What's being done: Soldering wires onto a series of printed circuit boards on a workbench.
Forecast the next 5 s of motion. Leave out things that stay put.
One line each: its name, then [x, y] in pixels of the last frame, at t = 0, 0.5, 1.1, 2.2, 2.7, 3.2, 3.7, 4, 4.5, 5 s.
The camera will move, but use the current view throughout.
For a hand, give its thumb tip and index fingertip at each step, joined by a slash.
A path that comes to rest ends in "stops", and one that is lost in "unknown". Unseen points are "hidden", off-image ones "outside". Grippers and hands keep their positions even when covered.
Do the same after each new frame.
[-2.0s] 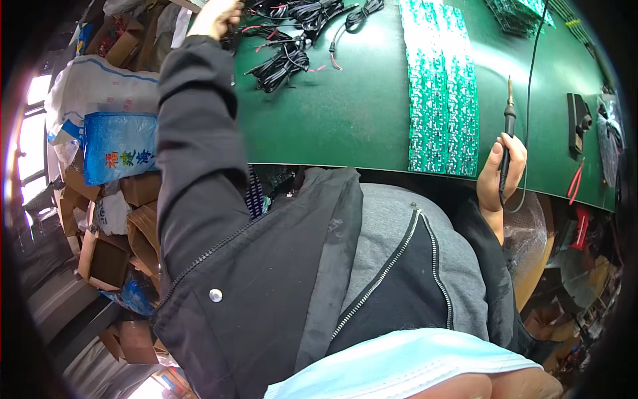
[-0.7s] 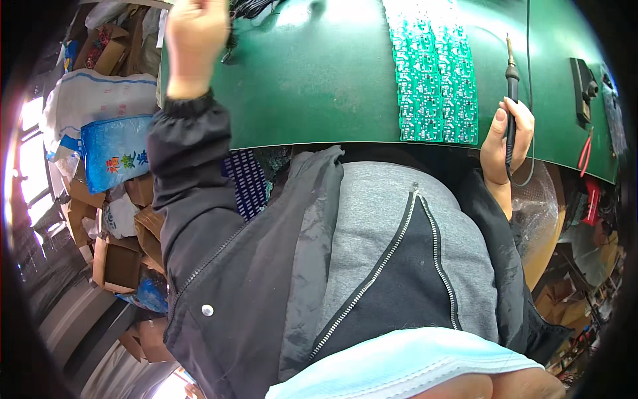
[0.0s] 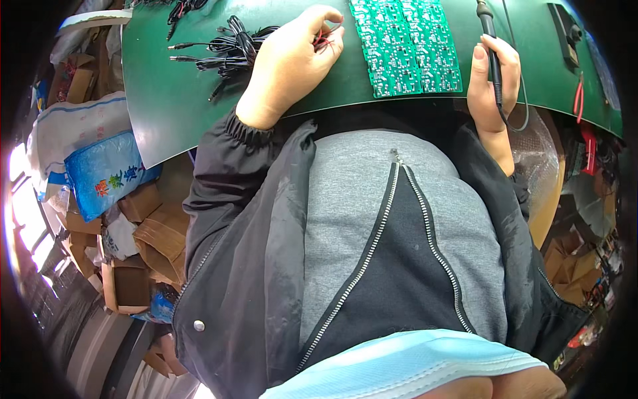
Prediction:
soldering iron: [491, 48] [427, 60] [470, 82] [461, 124] [458, 126] [456, 127] [474, 102] [482, 103] [467, 122] [462, 120]
green circuit board panel: [407, 40] [395, 55] [409, 60] [407, 79] stops
bunch of coiled black cables: [239, 52] [258, 61] [282, 63] [281, 78] [281, 79] [280, 81] [275, 83] [282, 80] [284, 78] [280, 75]
left hand: [342, 36]/[340, 24] [358, 62]/[356, 51] [381, 89]/[377, 79] [370, 94]/[365, 89] [369, 95]/[365, 90] [368, 97]/[364, 92] [368, 98]/[364, 93] [369, 98]/[367, 90] stops
right hand: [477, 48]/[486, 37] [400, 57]/[396, 34] [440, 76]/[437, 53] [480, 136]/[469, 117] [473, 136]/[465, 120] [472, 137]/[462, 119] [504, 122]/[494, 95] [507, 127]/[493, 92] [482, 125]/[473, 107] [475, 123]/[466, 105]

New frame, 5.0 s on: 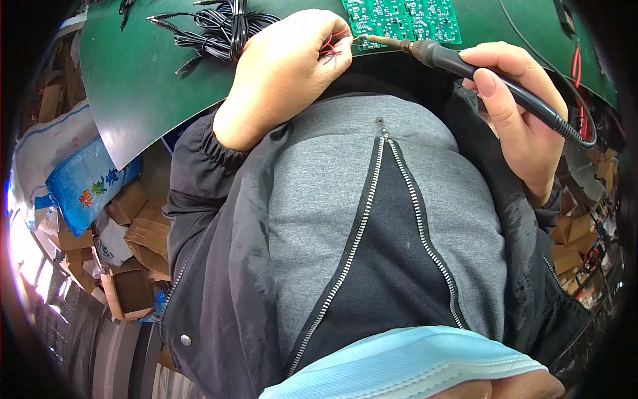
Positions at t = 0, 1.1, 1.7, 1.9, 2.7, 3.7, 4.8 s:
soldering iron: [467, 70] [511, 53] [501, 16] outside outside [460, 36] [468, 44]
bunch of coiled black cables: [227, 31] [195, 0] stops
coiled black cable with red lead: hidden hidden hidden hidden [276, 14] [334, 12] [316, 19]
left hand: [348, 46]/[340, 38] [204, 52]/[206, 41] outside [271, 6]/outside [297, 9]/outside [338, 15]/[332, 10] [316, 25]/[325, 12]
right hand: [483, 74]/[471, 53] [496, 47]/[488, 30] [478, 2]/outside outside [484, 19]/outside [469, 47]/[462, 25] [483, 59]/[479, 30]

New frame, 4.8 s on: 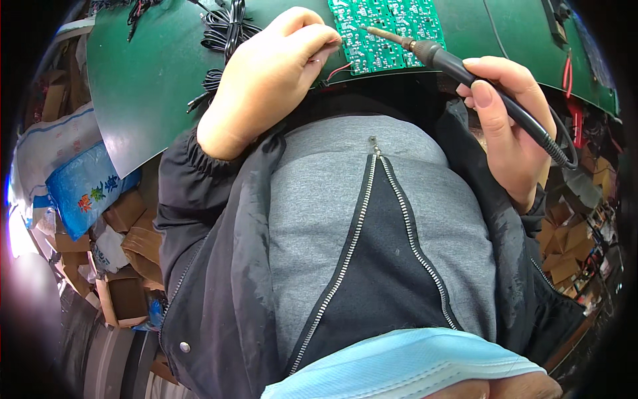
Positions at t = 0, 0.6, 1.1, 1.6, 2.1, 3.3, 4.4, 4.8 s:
soldering iron: [461, 73] [450, 83] [445, 86] [469, 55] hidden [449, 42] [466, 14] hidden
coiled black cable with red lead: hidden hidden hidden hidden [302, 26] [304, 26] [309, 23] [318, 32]
left hand: [329, 51]/[337, 39] [340, 51]/[336, 41] [344, 53]/[339, 42] [328, 14]/[315, 2] [325, 23]/[321, 13] [328, 21]/[323, 18] [330, 21]/[322, 14] [343, 27]/[337, 20]
right hand: [473, 85]/[470, 60] [456, 90]/[450, 69] [452, 94]/[443, 74] [485, 64]/[477, 44] unknown

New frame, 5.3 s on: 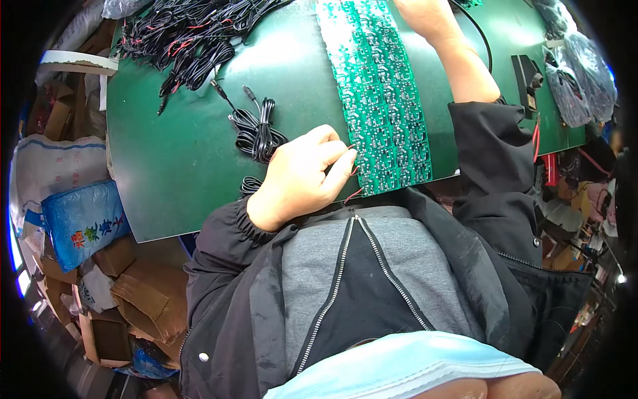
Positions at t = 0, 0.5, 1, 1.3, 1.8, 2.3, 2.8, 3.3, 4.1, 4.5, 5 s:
soldering iron: hidden hidden hidden [486, 63] [430, 182] [429, 186] [451, 169] [459, 162] stops
coiled black cable with red lead: hidden hidden hidden hidden [331, 149] [334, 153] [335, 155] [320, 165] [320, 165] [320, 165] hidden
left hand: [350, 158]/[342, 162] [349, 156]/[341, 154] [349, 160]/[343, 156] [349, 154]/[349, 145] [345, 156]/[343, 144] [346, 152]/[345, 149] [350, 154]/[347, 150] [323, 134]/[325, 124] [311, 147]/[332, 118] [301, 131]/[295, 112] [334, 135]/[333, 127]
right hand: outside outside outside [451, 42]/[443, 32] [442, 186]/[434, 173] [436, 191]/[429, 178] [465, 178]/[458, 157] [478, 172]/[467, 151] unknown

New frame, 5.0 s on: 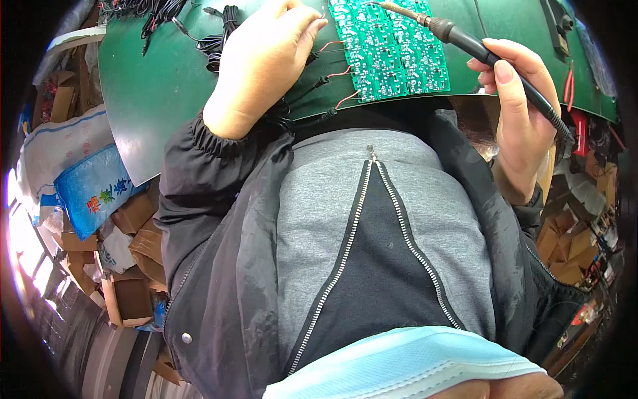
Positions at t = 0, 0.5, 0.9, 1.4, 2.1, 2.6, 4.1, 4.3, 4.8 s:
soldering iron: [478, 51] [486, 57] [463, 54] [479, 57] [461, 64] [449, 63] [451, 53] [449, 52] [474, 54]
left hand: [318, 28]/[314, 18] [322, 23]/[323, 14] [330, 27]/[328, 19] [343, 32]/[339, 26] [350, 31]/[343, 27] [347, 31]/[337, 30] [346, 26]/[338, 22] [344, 25]/[337, 22] outside
right hand: [504, 64]/[487, 41] [509, 70]/[494, 47] [480, 66]/[468, 42] [503, 72]/[488, 49] [476, 73]/[463, 52] [464, 72]/[451, 52] [467, 61]/[454, 42] [466, 61]/[451, 42] [488, 63]/[475, 41]

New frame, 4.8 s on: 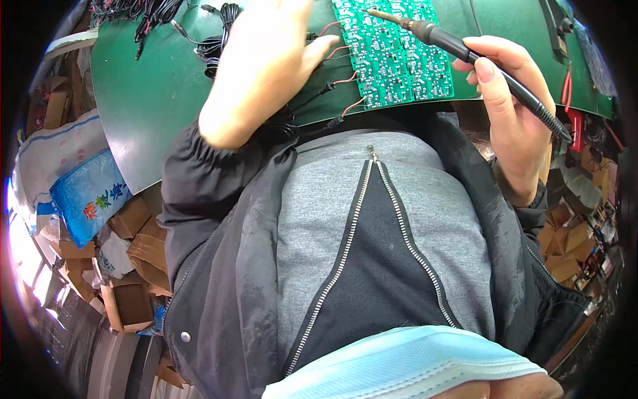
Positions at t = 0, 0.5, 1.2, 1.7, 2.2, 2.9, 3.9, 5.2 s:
soldering iron: [467, 54] [471, 50] [456, 41] [438, 27] [434, 28] [454, 35] [443, 34] [468, 6]
bunch of coiled black cables: [214, 47] [236, 9] [219, 35] [219, 37] [218, 37] [216, 39] [220, 39] [234, 34]
left hand: outside [285, 42]/[282, 32] [332, 11]/[323, 9] [332, 5]/[323, 3] [330, 4]/[321, 1] [335, 3]/[325, 0] [332, 11]/[323, 8] unknown
right hand: [480, 63]/[468, 40] [487, 59]/[476, 39] [474, 51]/[462, 31] [451, 34]/[439, 15] [445, 34]/[432, 13] [467, 43]/[455, 21] [455, 38]/[442, 17] [469, 13]/outside

